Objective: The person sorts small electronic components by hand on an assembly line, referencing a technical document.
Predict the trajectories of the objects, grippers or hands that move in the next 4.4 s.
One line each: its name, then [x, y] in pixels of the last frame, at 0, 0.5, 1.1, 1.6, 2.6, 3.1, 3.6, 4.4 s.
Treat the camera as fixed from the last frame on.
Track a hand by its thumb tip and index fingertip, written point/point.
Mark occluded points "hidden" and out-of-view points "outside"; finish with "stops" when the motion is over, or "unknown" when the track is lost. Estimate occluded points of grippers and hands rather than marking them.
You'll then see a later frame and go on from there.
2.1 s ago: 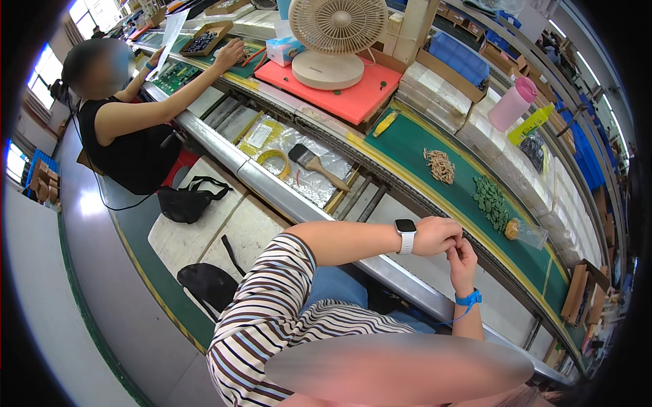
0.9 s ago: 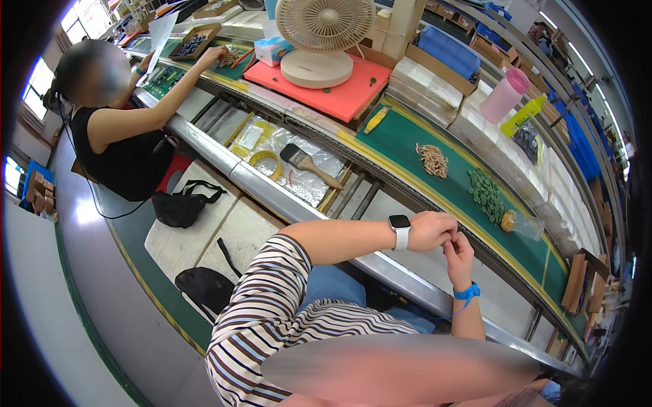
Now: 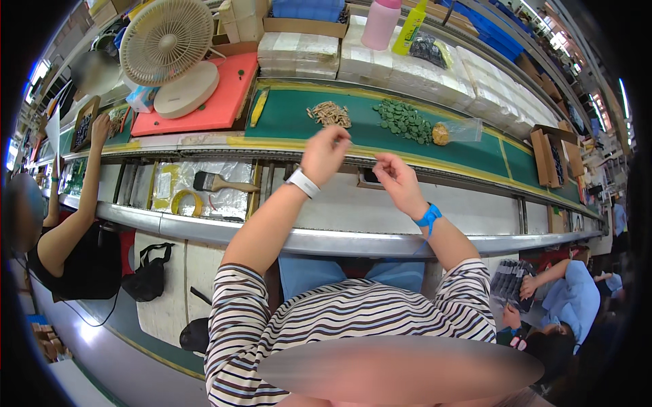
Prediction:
left hand: [348, 143]/[347, 138] [317, 120]/[318, 118] [314, 120]/[313, 117] [312, 117]/[310, 114] [317, 121]/[316, 119] stops
right hand: [379, 169]/[375, 161] [362, 122]/[357, 118] [345, 117]/[343, 113] [336, 114]/[334, 111] stops

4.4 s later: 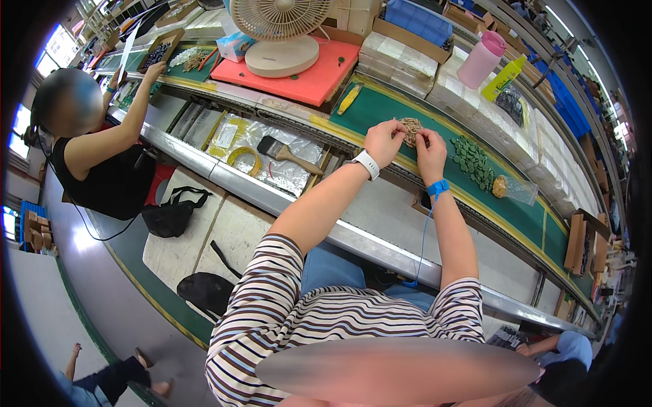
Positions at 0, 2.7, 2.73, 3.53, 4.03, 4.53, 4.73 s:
bunch of tan resistors: [411, 130] [411, 130] [411, 130] [411, 130] [408, 128] [397, 124] [393, 121]
left hand: [403, 134]/[403, 129] [402, 133]/[399, 130] [402, 133]/[399, 130] [403, 134]/[399, 129] [391, 127]/[390, 124] [369, 107]/[370, 105] [368, 108]/[371, 106]
right hand: [420, 135]/[421, 133] [418, 135]/[421, 134] [418, 135]/[421, 134] [418, 135]/[420, 134] [412, 133]/[425, 123] [388, 127]/[394, 116] [393, 124]/[396, 121]

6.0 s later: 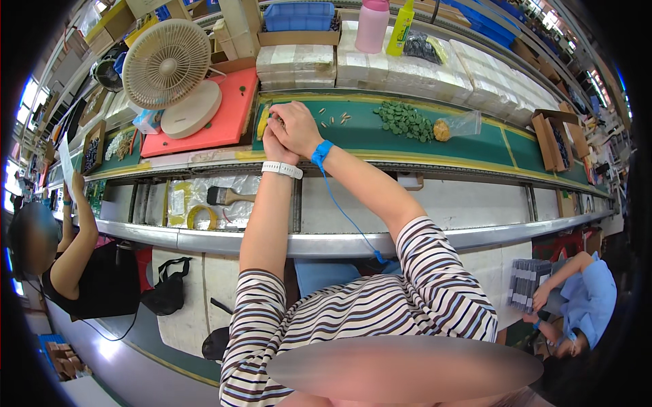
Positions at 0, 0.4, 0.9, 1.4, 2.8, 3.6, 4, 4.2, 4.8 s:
bunch of tan resistors: [276, 120] [275, 133] [275, 128] [284, 130] [288, 129] [282, 128] [275, 129] [274, 131] [271, 135]
left hand: [272, 121]/[282, 111] [266, 124]/[281, 111] [258, 122]/[272, 111] [267, 122]/[280, 116] [275, 119]/[285, 114] [267, 119]/[277, 115] [259, 120]/[271, 115] [259, 121]/[271, 115] [254, 127]/[266, 119]
right hand: [273, 119]/[275, 115] [273, 103]/[272, 103] [312, 122]/[317, 112] [312, 118]/[315, 113] [292, 90]/[290, 104] [337, 131]/[333, 128] [322, 105]/[315, 108] [302, 117]/[303, 122] [303, 92]/[299, 95]

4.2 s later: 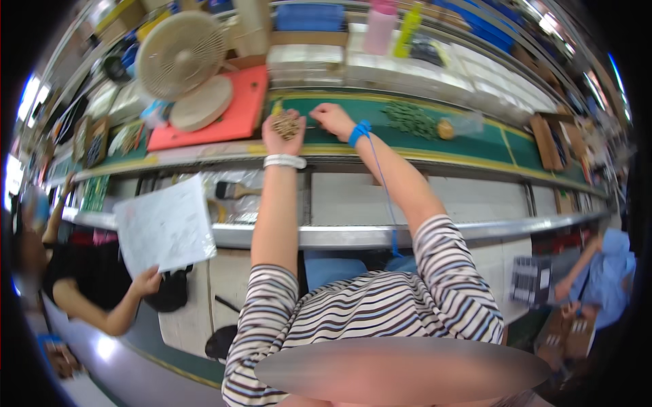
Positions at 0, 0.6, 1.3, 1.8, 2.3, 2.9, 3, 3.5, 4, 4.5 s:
bunch of tan resistors: [285, 126] [290, 135] [202, 160] [140, 212] [133, 240] [130, 245] hidden hidden hidden [118, 240]
left hand: [271, 117]/[283, 110] [267, 121]/[279, 115] [161, 148]/[168, 134] [107, 211]/[110, 198] [105, 240]/[106, 227] [106, 237]/[109, 225] [108, 238]/[111, 227] [101, 237]/[105, 231] [96, 239]/[98, 237] [100, 251]/[102, 250]
right hand: [313, 114]/[313, 118] [314, 89]/[311, 93] [196, 89]/[192, 94] [111, 160]/[110, 166] [100, 207]/[101, 210] [105, 229]/[108, 230] [106, 231]/[109, 231] [108, 234]/[108, 233] [111, 253]/[101, 243] [105, 238]/[95, 228]

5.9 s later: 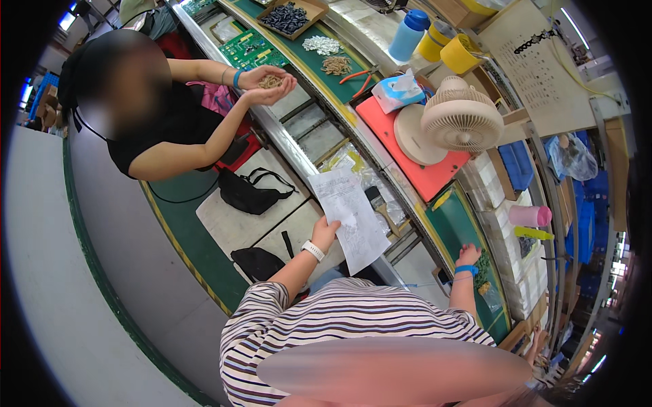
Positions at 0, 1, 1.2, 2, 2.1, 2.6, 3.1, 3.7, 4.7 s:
white technical document sheet: [350, 218] [392, 232] [392, 227] [393, 230] [394, 230] [394, 233] [388, 222] [396, 230] [374, 252]
left hand: [340, 223]/[341, 217] [368, 251]/[372, 240] unknown
right hand: [471, 243]/[479, 245] [424, 237]/[416, 230] [422, 238]/[415, 230] [424, 239]/[417, 231] [424, 239]/[418, 231] [424, 240]/[418, 230] [424, 241]/[418, 231] [426, 243]/[420, 233] [420, 244]/[410, 240]

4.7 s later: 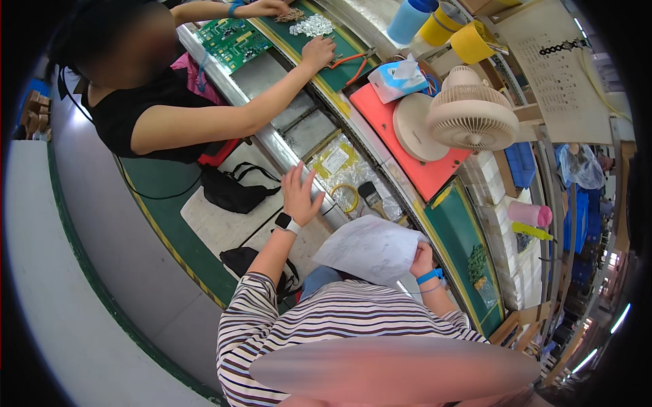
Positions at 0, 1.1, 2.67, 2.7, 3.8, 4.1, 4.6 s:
white technical document sheet: [369, 249] [340, 262] [354, 180] [353, 179] [351, 173] stops
left hand: [322, 195]/[316, 172] [318, 182]/[314, 162] [312, 177]/[308, 172] [310, 176]/[306, 170] [300, 172]/[293, 160] [302, 171]/[304, 166] [303, 173]/[306, 169]
right hand: [418, 242]/[408, 238] [378, 243]/[373, 243] [392, 178]/[397, 173] [391, 176]/[397, 171] [392, 167]/[391, 164] stops

